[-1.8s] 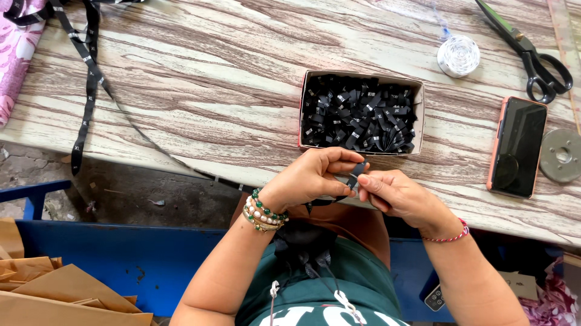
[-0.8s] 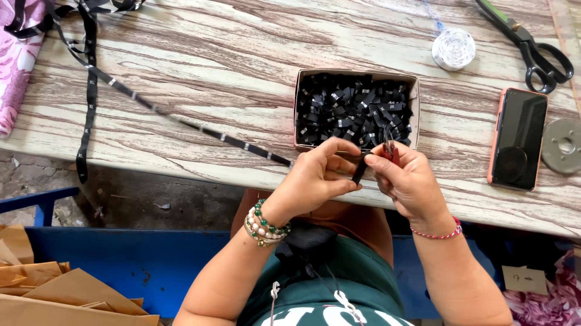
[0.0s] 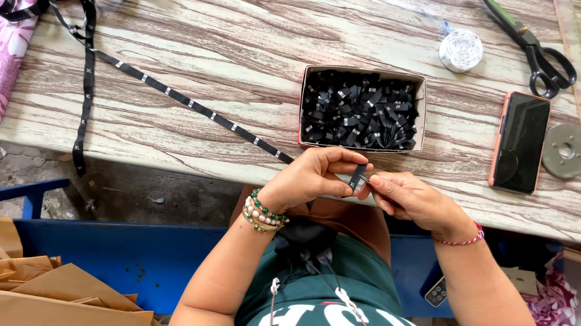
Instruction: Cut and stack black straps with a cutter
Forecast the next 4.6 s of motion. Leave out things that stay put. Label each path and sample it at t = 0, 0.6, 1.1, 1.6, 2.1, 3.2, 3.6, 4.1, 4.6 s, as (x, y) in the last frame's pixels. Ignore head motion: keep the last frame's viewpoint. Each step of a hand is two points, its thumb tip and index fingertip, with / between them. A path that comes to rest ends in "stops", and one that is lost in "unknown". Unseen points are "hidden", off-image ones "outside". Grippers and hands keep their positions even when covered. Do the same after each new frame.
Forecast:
small red-handled thread snips: (367, 181) (366, 180) (362, 188) (363, 181) (360, 184) (380, 154) (390, 151) (372, 179) (362, 179)
left hand: (354, 192)/(369, 158) (351, 194)/(367, 157) (350, 194)/(367, 157) (351, 194)/(367, 158) (352, 194)/(368, 158) (350, 178)/(366, 119) (355, 183)/(364, 166) (353, 186)/(364, 156) (353, 188)/(365, 159)
right hand: (373, 172)/(372, 201) (370, 168)/(374, 203) (364, 178)/(380, 211) (365, 171)/(378, 204) (365, 175)/(367, 202) (363, 166)/(362, 163) (374, 156)/(372, 156) (379, 171)/(369, 193) (367, 171)/(364, 196)

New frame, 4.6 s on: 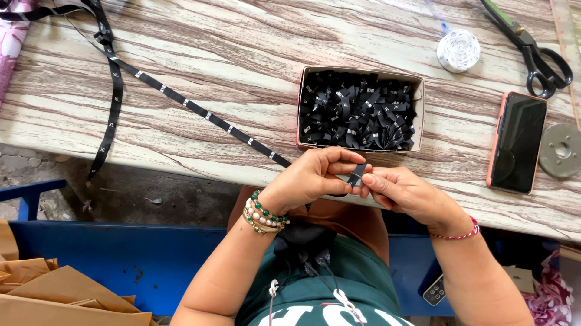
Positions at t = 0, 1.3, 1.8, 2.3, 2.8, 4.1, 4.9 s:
small red-handled thread snips: (361, 179) (384, 156) (369, 182) (356, 185) (374, 169) (360, 184) (358, 181)
left hand: (352, 189)/(364, 160) (356, 190)/(365, 164) (349, 192)/(363, 162) (350, 195)/(366, 165) (344, 164)/(359, 125) (349, 194)/(364, 163) (351, 193)/(367, 159)
right hand: (366, 172)/(363, 196) (366, 162)/(366, 165) (376, 175)/(368, 199) (360, 180)/(361, 206) (381, 165)/(372, 186) (359, 171)/(371, 207) (363, 176)/(364, 201)

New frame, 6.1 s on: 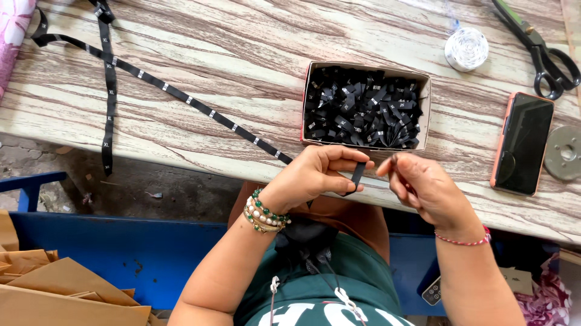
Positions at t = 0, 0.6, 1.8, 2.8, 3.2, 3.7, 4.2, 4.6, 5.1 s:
small red-handled thread snips: (394, 161) (365, 180) (397, 148) (372, 172) (370, 178) (361, 185) (386, 167) (400, 150) (403, 150)
left hand: (356, 187)/(369, 157) (357, 191)/(374, 159) (363, 181)/(371, 156) (354, 190)/(371, 152) (354, 190)/(370, 150) (352, 187)/(367, 148) (354, 186)/(373, 149) (355, 188)/(372, 142) (355, 190)/(370, 152)
right hand: (396, 157)/(383, 170) (367, 169)/(384, 205) (380, 152)/(378, 155) (374, 165)/(374, 195) (375, 169)/(372, 195) (365, 177)/(366, 203) (375, 167)/(372, 182) (379, 159)/(381, 157) (384, 158)/(387, 161)

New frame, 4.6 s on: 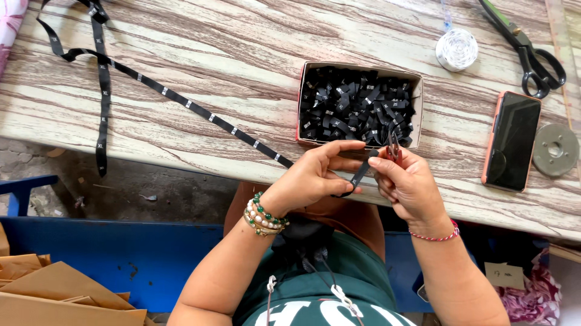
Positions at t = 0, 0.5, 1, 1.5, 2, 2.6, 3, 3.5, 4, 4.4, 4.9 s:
small red-handled thread snips: (393, 150) (396, 150) (391, 152) (371, 184) (361, 181) (379, 169) (382, 154) (389, 143) (372, 176) (363, 181) (356, 182)
left hand: (350, 188)/(365, 143) (350, 189)/(364, 152) (352, 190)/(364, 162) (351, 191)/(367, 165) (351, 192)/(367, 165) (345, 156)/(358, 114) (348, 165)/(367, 111) (355, 171)/(362, 143) (348, 186)/(361, 155) (347, 191)/(364, 157) (347, 193)/(365, 161)
right hand: (372, 159)/(374, 157) (378, 159)/(380, 161) (374, 163)/(376, 166) (379, 175)/(374, 201) (366, 174)/(364, 200) (386, 165)/(377, 185) (363, 159)/(361, 155) (368, 148)/(370, 148) (382, 166)/(369, 186) (368, 172)/(369, 202) (360, 177)/(360, 204)

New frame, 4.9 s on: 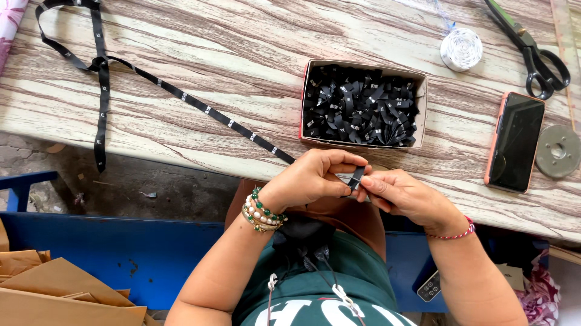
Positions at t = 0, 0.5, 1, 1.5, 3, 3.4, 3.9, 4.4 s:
long black printed label strap: (195, 103) (196, 103) (199, 107) (192, 118) (187, 114) stops
small red-handled thread snips: (360, 181) (373, 174) (385, 151) (388, 164) (359, 186) (361, 183) (366, 175) (366, 182)
left hand: (350, 191)/(369, 160) (350, 172)/(368, 130) (355, 177)/(372, 126) (355, 184)/(366, 159) (351, 191)/(367, 156) (351, 189)/(367, 155) stops
right hand: (363, 176)/(363, 203) (376, 169)/(372, 195) (367, 163)/(366, 160) (392, 161)/(379, 174) (361, 178)/(376, 209) (362, 173)/(378, 207) (371, 166)/(371, 196) (368, 172)/(381, 206)

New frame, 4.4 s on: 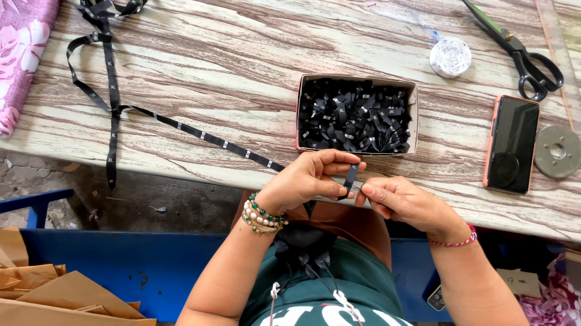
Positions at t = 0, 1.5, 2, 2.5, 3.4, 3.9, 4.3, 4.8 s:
long black printed label strap: (191, 130) (174, 147) (175, 147) (174, 146) (165, 168) (159, 171) (163, 176) (163, 179)
small red-handled thread snips: (360, 188) (362, 180) (359, 183) (355, 183) (373, 174) (388, 156) (390, 155) (369, 179)
left hand: (347, 193)/(362, 161) (349, 193)/(360, 160) (348, 192)/(359, 160) (348, 192)/(361, 161) (343, 156)/(359, 118) (352, 182)/(363, 150) (358, 182)/(366, 161) (351, 187)/(365, 155)
right hand: (362, 179)/(376, 211) (364, 172)/(380, 208) (360, 173)/(371, 205) (357, 175)/(369, 205) (380, 170)/(367, 187) (369, 161)/(369, 160) (372, 157)/(371, 161) (376, 171)/(369, 195)

